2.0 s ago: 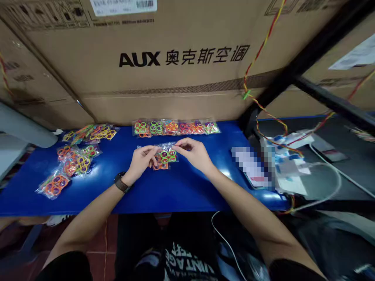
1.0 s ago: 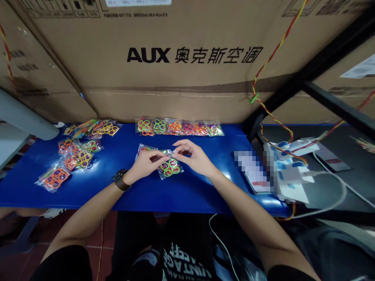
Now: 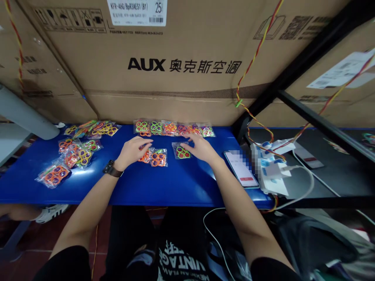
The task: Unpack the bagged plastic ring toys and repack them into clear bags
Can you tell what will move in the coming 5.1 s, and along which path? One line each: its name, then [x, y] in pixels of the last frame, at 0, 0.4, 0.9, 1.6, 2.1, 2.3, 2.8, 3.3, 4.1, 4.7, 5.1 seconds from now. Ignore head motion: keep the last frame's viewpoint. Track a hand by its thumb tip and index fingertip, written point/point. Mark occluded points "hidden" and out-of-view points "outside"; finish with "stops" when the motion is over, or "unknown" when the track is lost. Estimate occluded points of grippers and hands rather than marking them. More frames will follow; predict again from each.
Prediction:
bag of green rings: [182, 151] [181, 151] [199, 123] [198, 127] stops
bag of orange rings: [158, 158] [162, 158] [179, 161] [180, 127] [169, 128] stops
bag of orange and green rings: [144, 156] [144, 156] [144, 156] [144, 156] [149, 155] [144, 155] [154, 148] [163, 151] [217, 127] [208, 128] [208, 129]
left hand: [151, 145]/[153, 143] [162, 166]/[167, 158] [168, 165]/[176, 163] [184, 133]/[188, 127] [150, 154]/[157, 145] [136, 165]/[147, 152] [146, 156]/[157, 150] [152, 159]/[163, 155] [212, 130]/[216, 125] [194, 137]/[196, 127] [197, 137]/[196, 128]
right hand: [182, 145]/[181, 137] [183, 158]/[172, 148] [206, 127]/[203, 119] [197, 133]/[193, 124] [195, 134]/[195, 124] [194, 135]/[194, 123] [209, 131]/[208, 124] [205, 131]/[210, 124] [227, 125]/[217, 121] [209, 126]/[214, 122] [209, 128]/[211, 123]

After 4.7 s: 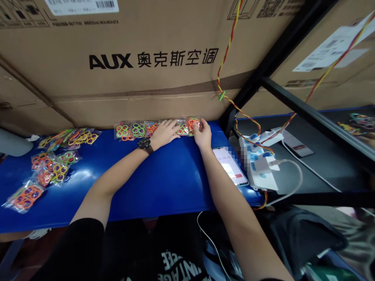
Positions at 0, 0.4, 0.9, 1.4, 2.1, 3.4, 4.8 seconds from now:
bag of yellow rings: [59, 173] [59, 173] [59, 173] [59, 173] [59, 173] [61, 181] [130, 184]
clear plastic toy bag: hidden hidden hidden hidden hidden [52, 171] [131, 174]
left hand: [179, 137]/[180, 126] [182, 137]/[181, 127] [181, 133]/[179, 124] [168, 146]/[169, 133] [153, 166]/[156, 161] [68, 180]/[68, 164] [99, 170]/[97, 156]
right hand: [195, 123]/[200, 118] [195, 126]/[196, 120] [195, 124]/[197, 117] [191, 124]/[192, 119] [169, 136]/[164, 132] [166, 141]/[165, 137] [166, 140]/[164, 136]

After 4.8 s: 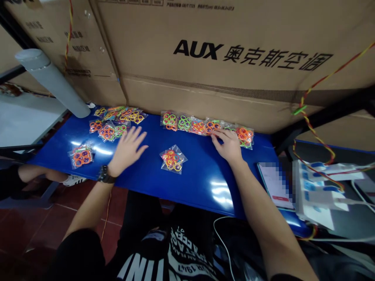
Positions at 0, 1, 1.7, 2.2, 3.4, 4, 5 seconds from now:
bag of yellow rings: [175, 165] [175, 165] [181, 165] [168, 153] hidden hidden hidden
clear plastic toy bag: [172, 158] [182, 163] [196, 157] [194, 157] [187, 159] [185, 155] [182, 157]
bunch of orange and yellow plastic rings: [171, 158] [181, 163] [194, 155] [192, 156] [183, 158] [182, 155] [180, 155]
left hand: [146, 146]/[146, 133] [184, 154]/[185, 149] [182, 169]/[187, 151] [174, 154]/[177, 139] [192, 150]/[190, 150] [190, 145]/[187, 146] [188, 144]/[185, 146]
right hand: [212, 136]/[209, 132] [189, 164]/[191, 157] [204, 151]/[204, 152] [199, 146]/[197, 142] [196, 151]/[193, 149] [194, 146]/[195, 146] [190, 150]/[190, 148]

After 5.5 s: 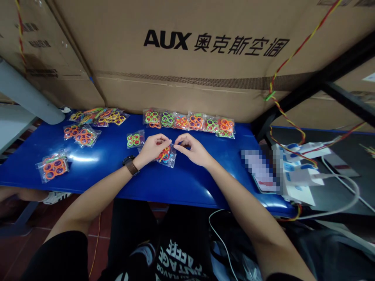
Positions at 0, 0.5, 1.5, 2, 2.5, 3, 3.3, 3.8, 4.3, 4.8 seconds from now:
clear plastic toy bag: [166, 155] [166, 155] [167, 155] [163, 148] [163, 135] [175, 142] [174, 141] [168, 137] stops
bunch of orange and yellow plastic rings: [164, 155] [163, 154] [164, 154] [161, 147] [161, 136] [172, 144] [171, 141] [165, 136] stops
left hand: [172, 141]/[169, 144] [172, 141]/[169, 144] [174, 141]/[171, 143] [169, 134]/[167, 135] [169, 137]/[162, 121] [176, 149]/[179, 135] [175, 147]/[176, 127] [173, 142]/[167, 122] [172, 139]/[163, 122] [175, 140]/[166, 125]
right hand: [175, 147]/[176, 143] [174, 148]/[175, 145] [178, 145]/[179, 147] [181, 140]/[182, 142] [183, 135]/[184, 135] [178, 142]/[178, 145] [181, 142]/[180, 144] [183, 141]/[182, 143] [188, 132]/[188, 129] [182, 138]/[180, 137]

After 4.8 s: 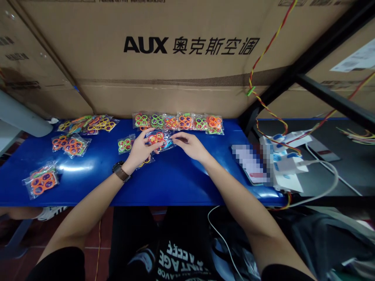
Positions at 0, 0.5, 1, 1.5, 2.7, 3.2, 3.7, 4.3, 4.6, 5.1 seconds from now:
clear plastic toy bag: [161, 140] [161, 143] [164, 143] [164, 142] [165, 143] [156, 137] [158, 140] [173, 139] [183, 141] [187, 145]
bunch of orange and yellow plastic rings: [156, 140] [158, 143] [162, 143] [163, 142] [166, 144] [174, 135] [185, 160] [185, 163] stops
small blue plastic piece: hidden hidden hidden hidden hidden [183, 142] [197, 164] [206, 170] stops
left hand: [164, 143]/[156, 129] [160, 140]/[157, 133] [162, 144]/[162, 136] [162, 143]/[160, 140] [162, 143]/[161, 141] [149, 130]/[151, 133] [150, 134]/[151, 132] [170, 153]/[169, 136] [177, 166]/[183, 154] [180, 171]/[185, 168]
right hand: [172, 140]/[170, 139] [170, 144]/[169, 144] [174, 137]/[175, 137] [173, 138]/[171, 135] [169, 148]/[168, 146] [176, 137]/[177, 139] [188, 161]/[193, 161] [183, 139]/[176, 140] [185, 141]/[188, 146] [193, 153]/[194, 148]

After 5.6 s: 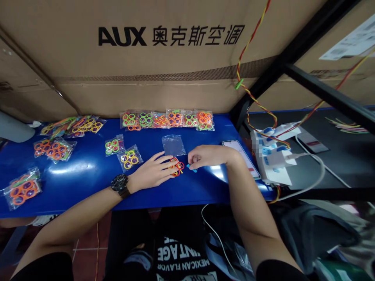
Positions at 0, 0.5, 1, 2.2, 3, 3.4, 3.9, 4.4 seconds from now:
small blue plastic piece: [192, 168] [176, 168] [176, 168] [176, 168] hidden hidden [172, 161] [189, 156]
small red and white card: hidden hidden [176, 162] [178, 147] [170, 164] [177, 161] [161, 152] [175, 163]
left hand: [172, 177]/[181, 172] [165, 164]/[169, 160] [174, 180]/[180, 173] [173, 171]/[178, 166] [170, 158]/[174, 155] [177, 154]/[179, 155] [159, 145]/[157, 148] [176, 156]/[172, 159]
right hand: [189, 170]/[192, 168] [178, 161]/[177, 161] [179, 162]/[180, 166] [184, 146]/[188, 146] [177, 132]/[181, 138] [175, 136]/[179, 140] [175, 165]/[176, 160] [190, 156]/[196, 158]

